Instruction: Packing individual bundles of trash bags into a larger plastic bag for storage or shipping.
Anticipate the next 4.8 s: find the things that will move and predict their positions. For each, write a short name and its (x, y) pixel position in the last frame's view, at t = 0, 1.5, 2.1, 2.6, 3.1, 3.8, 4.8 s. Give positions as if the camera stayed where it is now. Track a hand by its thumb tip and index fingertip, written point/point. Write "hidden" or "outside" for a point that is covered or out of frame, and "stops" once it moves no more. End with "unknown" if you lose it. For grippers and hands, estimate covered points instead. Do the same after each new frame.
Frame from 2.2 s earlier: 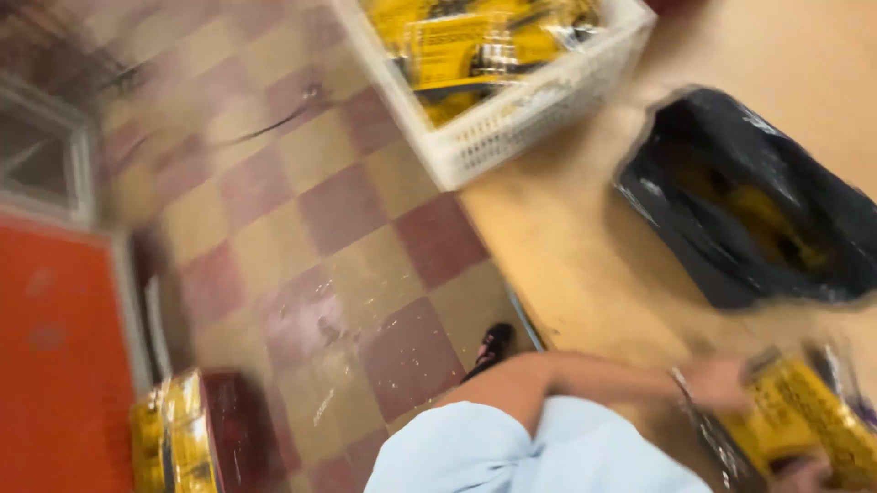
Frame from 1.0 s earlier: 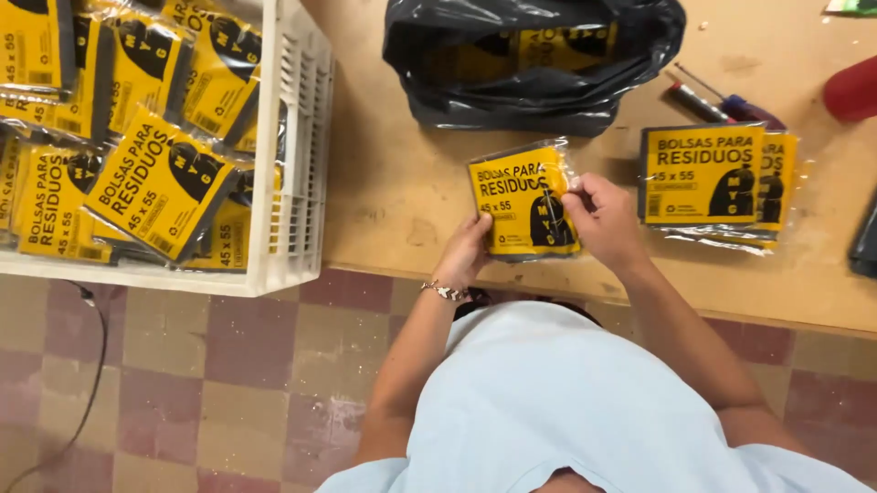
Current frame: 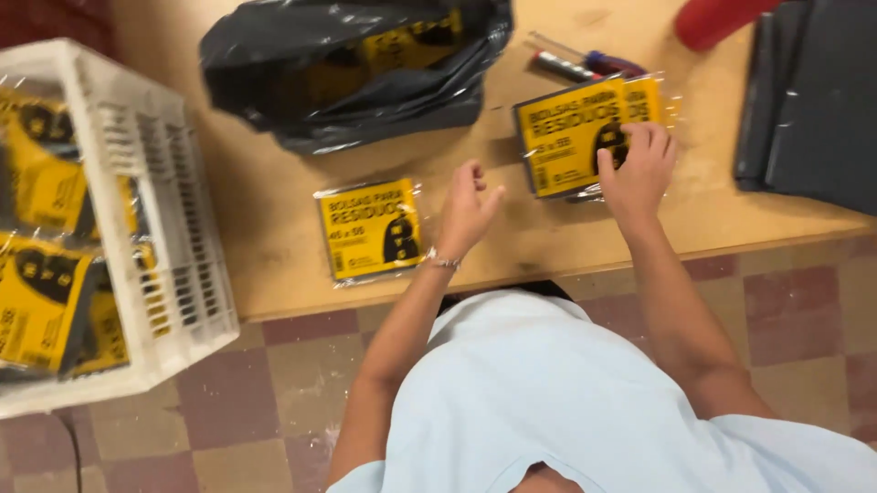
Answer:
yellow trash bag packet: (575, 137) (612, 142) (403, 229) (373, 233) (373, 233) (373, 233) hidden
yellow trash bag packet: hidden hidden (592, 156) (608, 140) (636, 140) (650, 140) (365, 228)
left hand: (498, 190)/(474, 164) (569, 164)/(556, 148) (367, 238)/(347, 228) (463, 204)/(456, 185) (592, 166)/(581, 134) (595, 160)/(583, 147) (342, 236)/(334, 233)
right hand: (601, 152)/(619, 130) (654, 140)/(660, 131) (435, 203)/(449, 194) (584, 170)/(595, 149) (650, 164)/(669, 142) (657, 150)/(669, 124) (411, 220)/(422, 203)

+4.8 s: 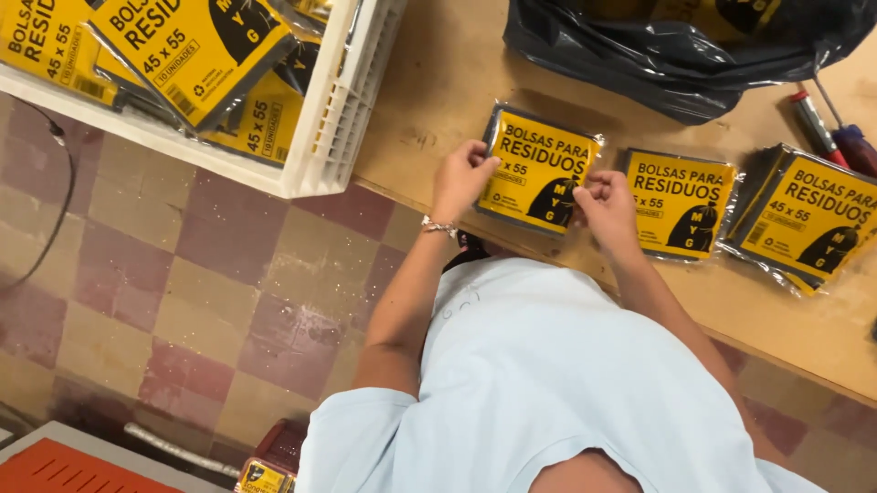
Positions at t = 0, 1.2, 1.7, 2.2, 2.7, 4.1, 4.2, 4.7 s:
yellow trash bag packet: (676, 205) (676, 205) (676, 205) (670, 205) (679, 221) (551, 175) stops
yellow trash bag packet: (806, 219) (806, 219) (806, 219) (806, 219) (806, 219) (808, 242) (809, 250) (845, 265)
left hand: (503, 163)/(492, 154) (493, 159)/(487, 155) (504, 159)/(490, 145) (654, 232)/(623, 186) (658, 224)/(635, 211) (770, 230)/(778, 200) (774, 234)/(787, 205) (808, 258)/(806, 236)
right hand: (576, 187)/(593, 177) (578, 193)/(586, 192) (579, 195)/(590, 193) (677, 226)/(719, 206) (690, 233)/(725, 207) (785, 258)/(824, 242) (792, 264)/(835, 261) (860, 268)/(869, 277)

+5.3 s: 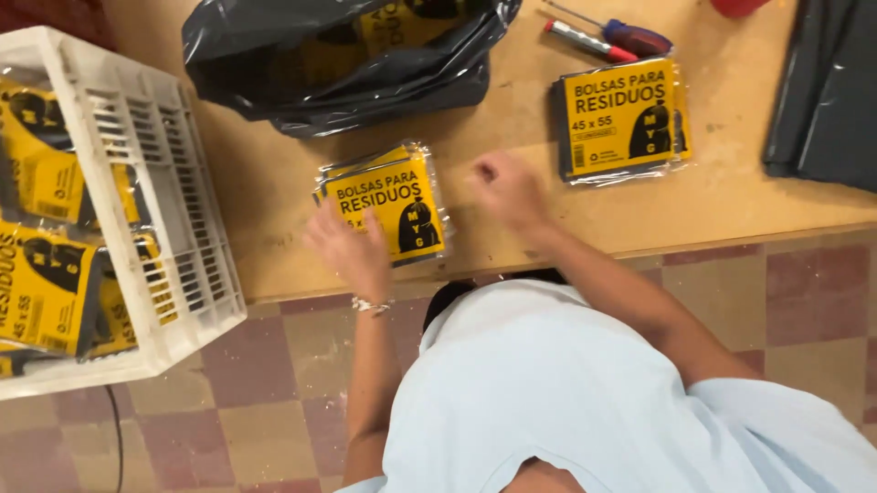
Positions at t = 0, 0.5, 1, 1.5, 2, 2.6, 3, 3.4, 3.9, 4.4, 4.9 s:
yellow trash bag packet: (619, 118) (630, 117) (602, 156) (546, 192) (357, 238) hidden hidden hidden hidden hidden hidden
stack of yellow trash bag packets: hidden hidden hidden hidden hidden (370, 212) (373, 212) (367, 219) (380, 214) (384, 192) (391, 202)
left hand: (379, 205)/(341, 195) (578, 132)/(555, 124) (538, 162)/(524, 152) (500, 190)/(482, 166) (347, 218)/(323, 206) (329, 220)/(297, 193) (382, 280)/(376, 288) (369, 280)/(360, 296) (368, 225)/(349, 213) (367, 229)/(335, 201) (349, 250)/(324, 172)
right hand: (478, 173)/(481, 165) (585, 180)/(587, 150) (618, 159)/(641, 132) (573, 173)/(586, 164) (423, 196)/(431, 191) (385, 211)/(422, 170) (311, 196)/(324, 156) (335, 188)/(325, 144) (382, 220)/(414, 207) (415, 221)/(426, 172) (430, 237)/(436, 147)

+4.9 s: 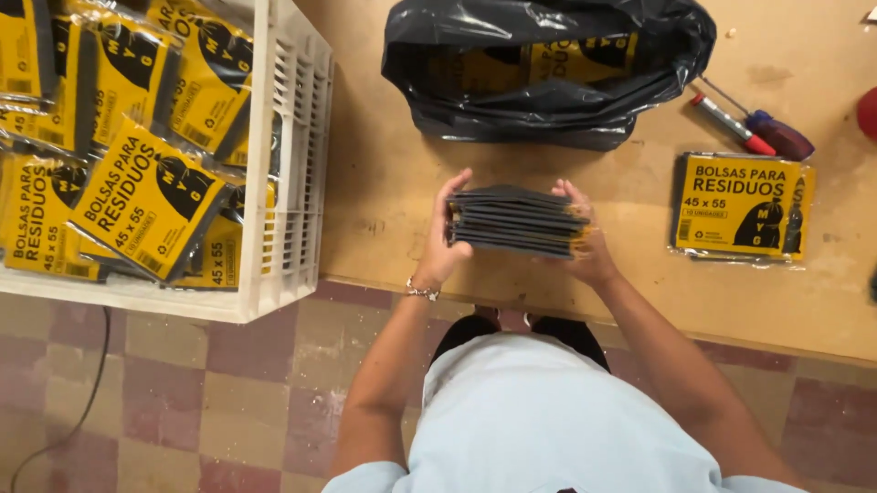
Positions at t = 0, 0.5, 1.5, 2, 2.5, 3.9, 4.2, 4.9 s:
stack of yellow trash bag packets: (515, 222) (517, 219) (523, 227) (512, 249) (516, 295) (532, 52) (520, 56) (490, 31)
large black plastic bag: (545, 68) (545, 68) (545, 68) (545, 68) (545, 68) (535, 63) (529, 36) (506, 8)
left hand: (475, 256)/(462, 175) (420, 210)/(488, 177) (507, 217)/(469, 176) (485, 260)/(467, 263) (481, 307)/(458, 283) (460, 53)/outside outside outside
right hand: (536, 266)/(568, 182) (528, 248)/(546, 191) (577, 227)/(608, 215) (505, 254)/(524, 225) (530, 295)/(521, 267) (548, 40)/(537, 47) (532, 51)/(525, 59) (535, 10)/outside

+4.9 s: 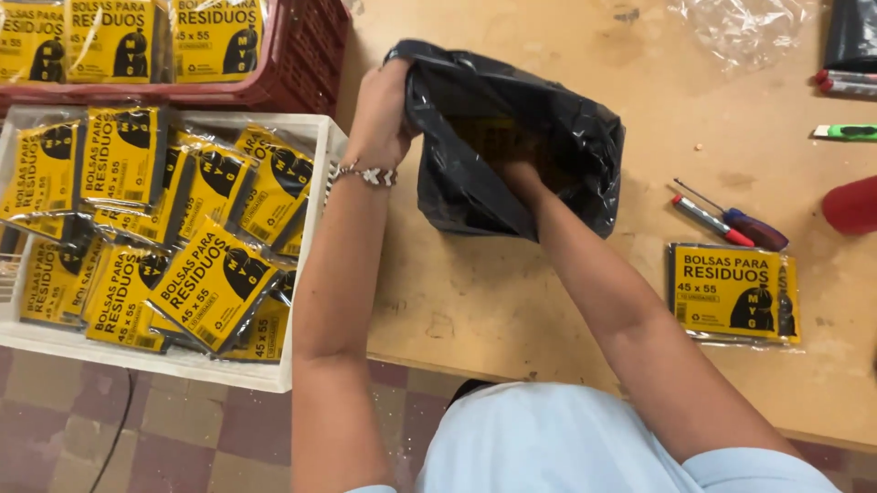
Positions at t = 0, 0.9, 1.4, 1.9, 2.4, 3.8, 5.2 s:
large black plastic bag: (510, 144) (515, 138) (547, 179) stops
bunch of yellow trash bag packets: hidden hidden hidden hidden hidden (17, 192) outside
left hand: (415, 55)/(411, 78) (415, 39)/(410, 22) (492, 302)/(492, 283) (695, 329)/(668, 300) (539, 422)/(499, 341) (29, 205)/(56, 234) outside
right hand: (536, 133)/(491, 122) (484, 161)/(515, 148) (677, 225)/(664, 208) (769, 316)/(808, 310) (602, 388)/(505, 312) (166, 243)/(124, 189) (77, 221)/(88, 187)

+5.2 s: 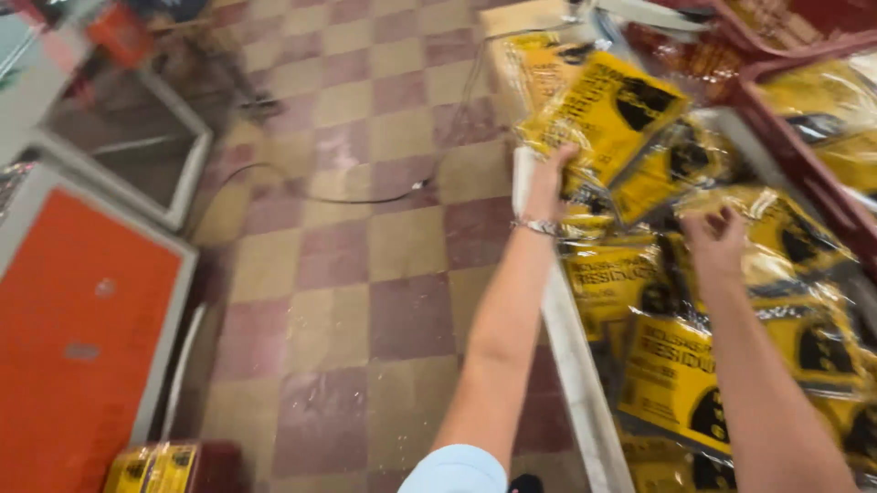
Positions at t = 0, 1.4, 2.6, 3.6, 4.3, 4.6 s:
bunch of yellow trash bag packets: (610, 123) outside outside outside stops
left hand: (571, 148)/(575, 147) outside outside outside outside outside
right hand: (683, 215)/(713, 206) outside outside outside outside outside

